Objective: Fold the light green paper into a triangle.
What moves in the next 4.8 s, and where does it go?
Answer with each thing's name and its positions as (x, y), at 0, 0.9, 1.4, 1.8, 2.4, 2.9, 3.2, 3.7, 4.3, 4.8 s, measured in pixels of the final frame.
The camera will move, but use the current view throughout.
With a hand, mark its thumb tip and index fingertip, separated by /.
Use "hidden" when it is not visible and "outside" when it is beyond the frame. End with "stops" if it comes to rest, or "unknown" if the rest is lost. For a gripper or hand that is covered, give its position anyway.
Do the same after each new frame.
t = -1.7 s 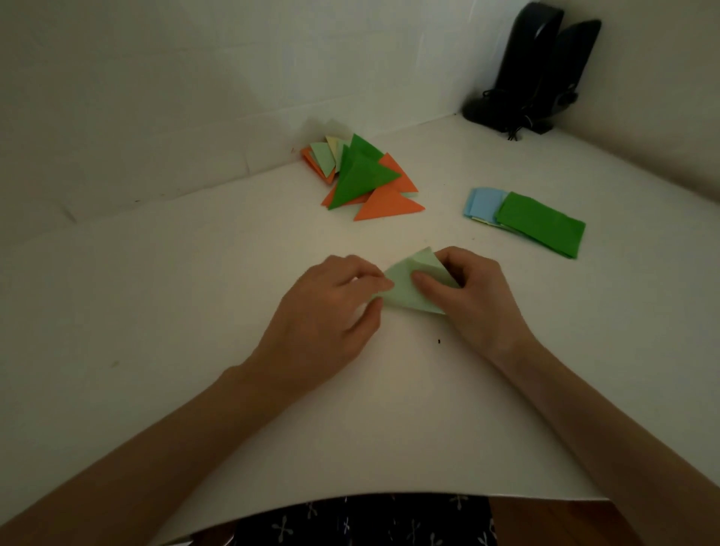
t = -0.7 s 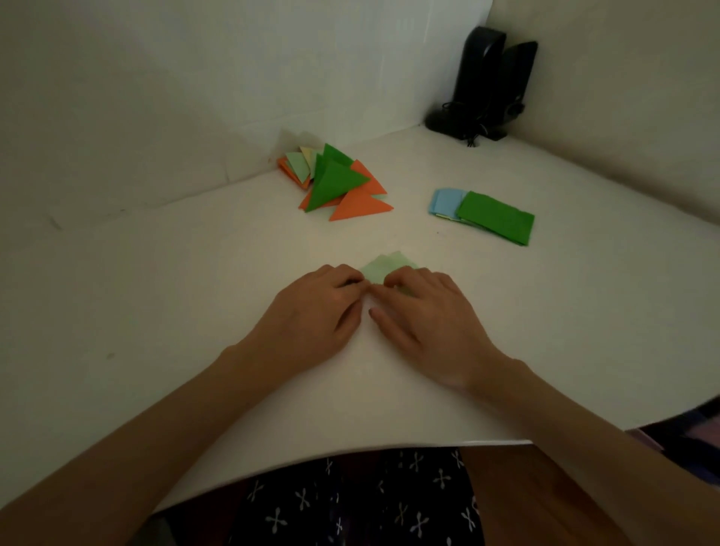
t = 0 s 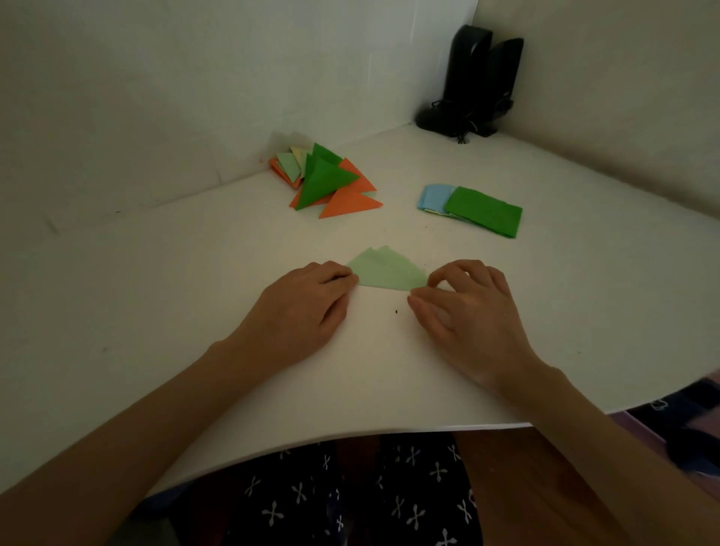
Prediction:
light green paper: (386, 270) (369, 272) (367, 290) (365, 290) (353, 267) (328, 251) (341, 265) (338, 261) stops
left hand: (345, 294)/(351, 285) (352, 305)/(348, 290) (345, 289)/(340, 291) (344, 294)/(343, 285) (339, 264)/(321, 223) (320, 250)/(298, 230) (316, 265)/(320, 240) (302, 297)/(337, 296) (304, 300)/(339, 300) (307, 304)/(339, 300)
right hand: (418, 295)/(420, 300) (384, 295)/(368, 285) (366, 273)/(372, 269) (360, 274)/(358, 260) (365, 249)/(378, 241) (359, 284)/(338, 260) (359, 279)/(350, 284) (361, 292)/(359, 295) (355, 290)/(360, 287) (353, 287)/(359, 287)

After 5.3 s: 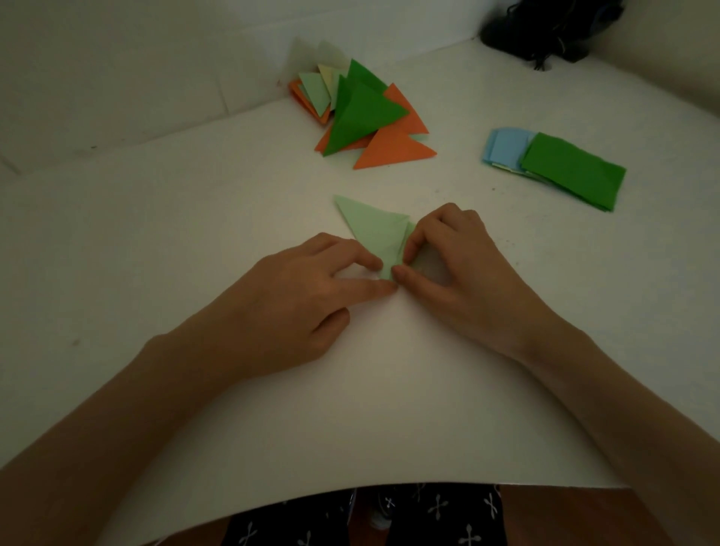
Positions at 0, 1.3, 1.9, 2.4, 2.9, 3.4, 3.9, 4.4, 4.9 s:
light green paper: (377, 233) (390, 244) (389, 241) (390, 239) (389, 239) (394, 240) (389, 241) (395, 239) (415, 246)
left hand: (340, 297)/(387, 284) (370, 284)/(364, 285) (363, 261)/(349, 273) (358, 266)/(363, 258) (353, 286)/(369, 273) (352, 285)/(368, 277) (347, 291)/(363, 276) (391, 272)/(372, 237) (366, 251)/(366, 249)
right hand: (394, 269)/(406, 259) (418, 271)/(408, 264) (399, 244)/(421, 249) (416, 238)/(424, 234) (383, 257)/(400, 229) (473, 251)/(417, 228) (460, 274)/(395, 271) (439, 245)/(401, 225) (422, 269)/(405, 216)

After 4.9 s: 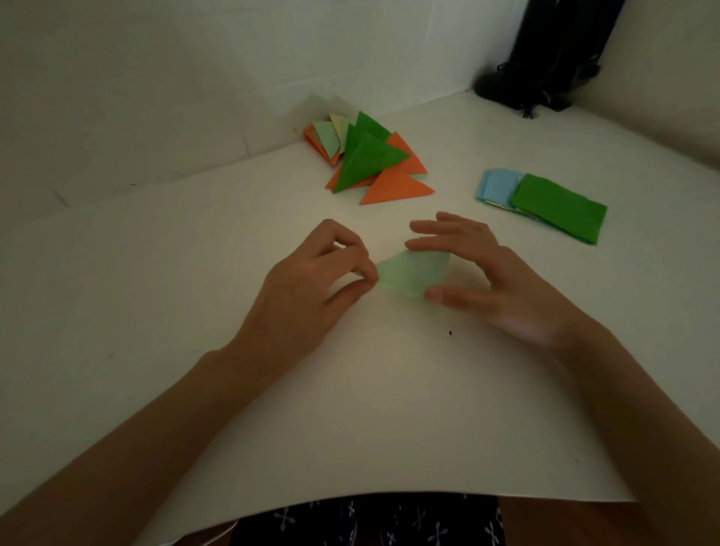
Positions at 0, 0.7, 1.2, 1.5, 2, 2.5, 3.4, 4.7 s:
light green paper: (414, 274) (412, 287) (403, 266) (395, 265) (394, 252) (387, 222) (391, 236) (404, 283)
left hand: (371, 277)/(371, 276) (357, 279)/(370, 275) (370, 266)/(358, 269) (358, 260)/(352, 242) (349, 246)/(348, 249) (352, 241)/(353, 239) (362, 259)/(370, 258) (377, 281)/(374, 271)
right hand: (421, 294)/(406, 247) (438, 302)/(410, 255) (444, 268)/(425, 289) (473, 235)/(418, 252) (456, 234)/(447, 216) (413, 253)/(410, 251) (433, 261)/(411, 255) (405, 266)/(416, 267)

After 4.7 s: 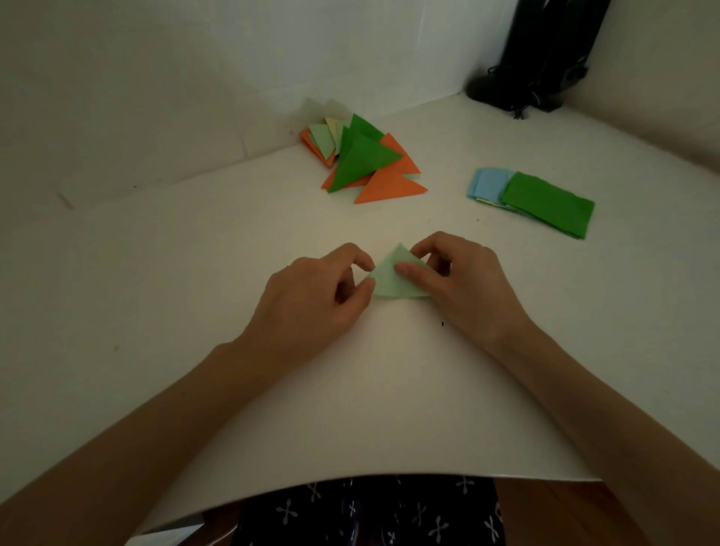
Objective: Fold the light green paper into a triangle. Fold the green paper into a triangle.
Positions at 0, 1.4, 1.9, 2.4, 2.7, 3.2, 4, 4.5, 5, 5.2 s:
light green paper: (397, 277) (395, 287) (387, 285) (379, 284) (360, 292) (378, 287) (374, 200) (367, 184) stops
green paper: (548, 204) (548, 204) (548, 204) (548, 204) (548, 204) (548, 204) (548, 204) (503, 232) (417, 246) (373, 234)
left hand: (371, 275)/(368, 265) (358, 329)/(362, 313) (342, 322)/(345, 304) (356, 344)/(349, 314) (353, 346)/(353, 311) (351, 346)/(350, 313) (387, 232)/(354, 213) (374, 215)/(353, 194) (368, 244)/(377, 239) (358, 217)/(360, 213)
right hand: (398, 261)/(409, 261) (434, 319)/(448, 306) (405, 335)/(405, 311) (397, 316)/(392, 295) (376, 294)/(362, 284) (397, 302)/(395, 270) (474, 235)/(483, 202) (477, 261)/(490, 229) (442, 258)/(443, 258) (398, 243)/(394, 236)

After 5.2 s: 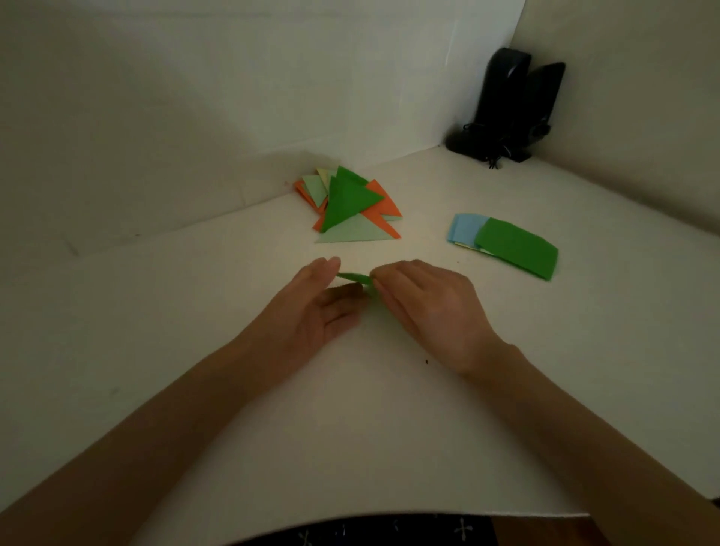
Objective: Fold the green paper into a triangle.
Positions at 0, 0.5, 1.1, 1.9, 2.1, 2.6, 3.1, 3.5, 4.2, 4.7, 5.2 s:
green paper: (360, 279) (373, 284) (374, 287) (386, 269) (385, 271) (365, 272) (339, 279) (350, 273) (358, 264) (366, 268) (369, 269)
left hand: (346, 265)/(348, 259) (339, 295)/(367, 274) (355, 302)/(363, 260) (347, 289)/(347, 268) (342, 280)/(341, 261) (344, 277)/(350, 269) (319, 270)/(327, 265) (341, 280)/(340, 268) (358, 296)/(350, 254) (371, 304)/(362, 260) (380, 312)/(365, 263)
right hand: (384, 286)/(380, 280) (387, 285)/(389, 296) (382, 284)/(391, 298) (389, 280)/(396, 270) (388, 281)/(395, 270) (368, 302)/(376, 271) (381, 324)/(350, 294) (368, 307)/(355, 293) (379, 287)/(379, 289) (378, 289)/(388, 286) (378, 287)/(387, 286)

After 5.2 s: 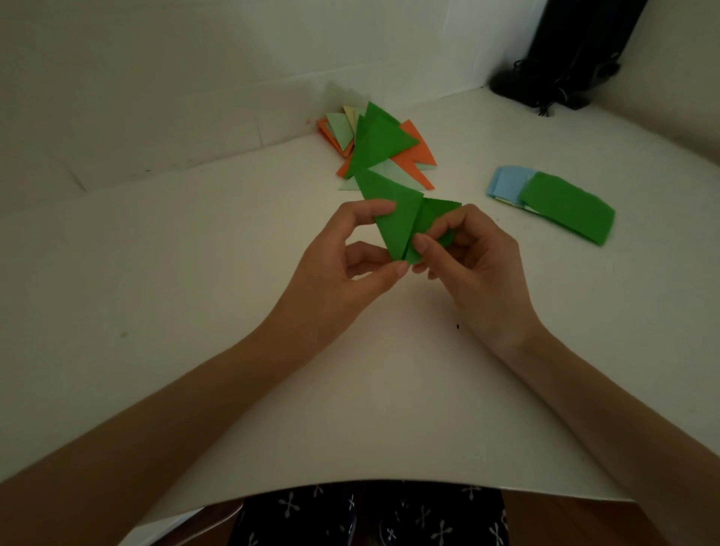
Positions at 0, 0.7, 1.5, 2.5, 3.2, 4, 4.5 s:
green paper: (406, 215) (387, 212) (398, 233) (405, 250) (408, 253) (409, 250) (401, 248)
left hand: (412, 269)/(400, 210) (372, 256)/(380, 208) (379, 271)/(396, 240) (387, 281)/(373, 284) (382, 273)/(374, 268) (372, 287)/(378, 280) (383, 286)/(379, 270)
right hand: (411, 240)/(422, 240) (426, 265)/(406, 230) (403, 265)/(393, 255) (410, 269)/(399, 268) (396, 254)/(399, 250) (440, 249)/(433, 215) (453, 267)/(400, 259)

